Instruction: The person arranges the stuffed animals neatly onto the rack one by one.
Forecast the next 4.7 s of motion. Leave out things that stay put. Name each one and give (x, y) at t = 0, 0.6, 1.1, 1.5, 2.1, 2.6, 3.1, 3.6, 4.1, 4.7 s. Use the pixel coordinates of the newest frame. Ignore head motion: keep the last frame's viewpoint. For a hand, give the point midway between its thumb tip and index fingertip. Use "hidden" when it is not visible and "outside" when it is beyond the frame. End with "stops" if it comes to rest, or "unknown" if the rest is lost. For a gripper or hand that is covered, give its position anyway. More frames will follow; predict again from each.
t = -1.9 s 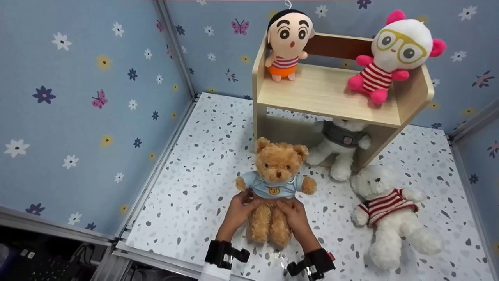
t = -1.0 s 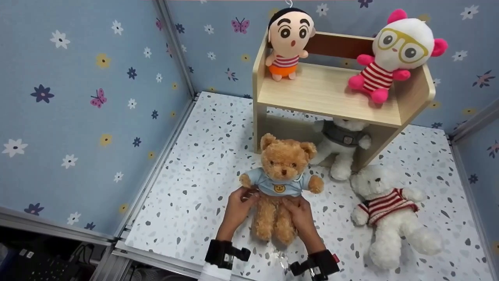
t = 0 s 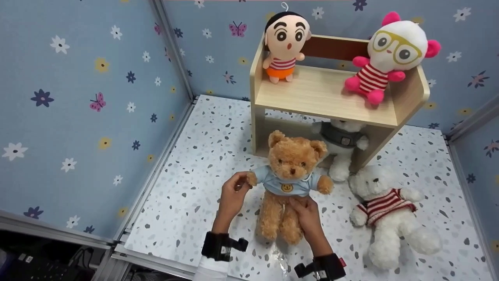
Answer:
brown teddy bear in light blue shirt: (287, 186) (292, 187) (295, 187) (296, 187) (298, 188) (300, 187) (302, 186) (307, 174) (317, 157) (327, 142)
left hand: (246, 173) (249, 137) (253, 114) (257, 105) (256, 95) stops
right hand: (285, 193) (289, 193) (292, 191) (293, 192) (295, 193) (297, 193) (300, 191) (303, 181) (311, 167) (319, 155)

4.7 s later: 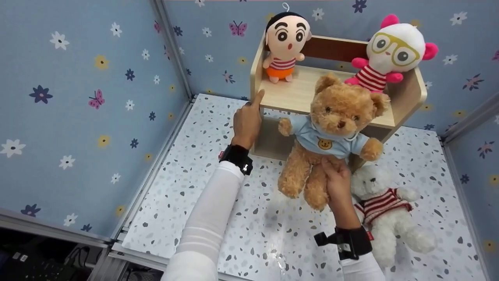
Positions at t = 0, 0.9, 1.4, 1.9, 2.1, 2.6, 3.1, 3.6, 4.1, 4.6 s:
brown teddy bear in light blue shirt: (326, 142) (334, 114) (333, 94) (330, 84) (326, 81) (322, 75) (318, 77) (323, 74) stops
right hand: (318, 154) (328, 126) (328, 108) (325, 99) (324, 95) (322, 88) (321, 84) (327, 87) (326, 95) (318, 97)

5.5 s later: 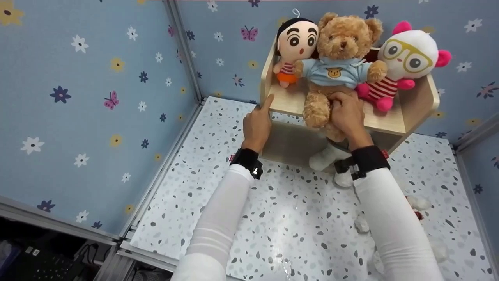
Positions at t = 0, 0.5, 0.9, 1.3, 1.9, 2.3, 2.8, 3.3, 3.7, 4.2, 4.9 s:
left hand: (265, 98) (265, 99) (264, 99) (265, 99) (265, 99) (264, 99) (265, 98) (265, 99) (263, 101) (262, 110) (268, 174)
right hand: (326, 96) (327, 94) (326, 93) (325, 93) (338, 97) (350, 113) (339, 169) (322, 206) (317, 213) stops

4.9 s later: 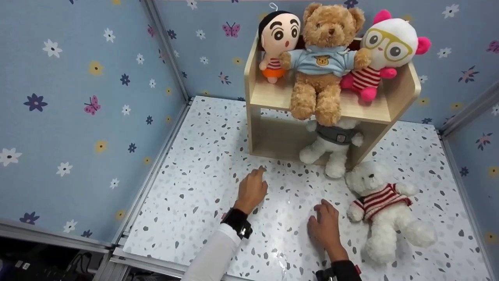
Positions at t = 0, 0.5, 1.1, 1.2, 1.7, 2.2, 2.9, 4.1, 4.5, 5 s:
white teddy bear in red-striped shirt: (384, 202) (384, 202) (384, 202) (384, 202) (384, 202) (384, 202) (383, 205) (368, 208) (360, 208) (353, 204)
left hand: (260, 170) (286, 204) (305, 215) (307, 214) (319, 214) (344, 225) (364, 228) (357, 226) (344, 219) (335, 212)
right hand: (308, 209) (308, 210) (309, 207) (314, 204) (361, 190) (394, 193) (388, 200) (371, 210) (362, 209) (357, 202)

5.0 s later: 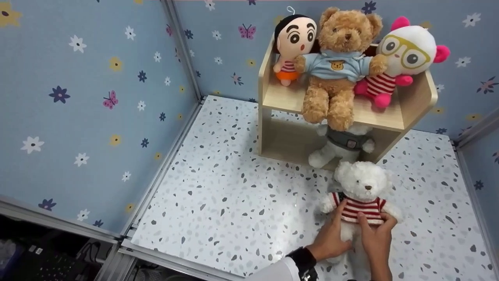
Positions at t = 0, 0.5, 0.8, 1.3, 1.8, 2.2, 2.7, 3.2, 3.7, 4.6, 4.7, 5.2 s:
white teddy bear in red-striped shirt: (361, 211) (357, 211) (354, 210) (346, 209) (341, 208) (337, 208) (334, 208) (329, 206) (322, 204) (309, 201) (308, 201) (301, 198)
left hand: (342, 217) (337, 217) (335, 216) (328, 214) (322, 212) (319, 209) (314, 205) (306, 202) (303, 198) (300, 193) (301, 193) (296, 190)
right hand: (365, 209) (363, 210) (360, 211) (354, 212) (351, 212) (347, 211) (344, 210) (340, 207) (332, 206) (320, 205) (319, 206) (315, 205)

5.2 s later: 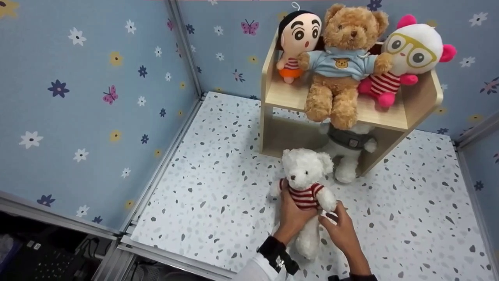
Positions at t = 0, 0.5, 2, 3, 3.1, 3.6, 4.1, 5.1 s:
white teddy bear in red-striped shirt: (302, 197) (298, 194) (292, 187) (294, 154) (294, 152) (293, 141) (293, 135) (292, 132)
left hand: (297, 188) (292, 185) (284, 178) (288, 147) (288, 144) (285, 132) (285, 125) (282, 133)
right hand: (316, 204) (365, 174) (388, 130) stops

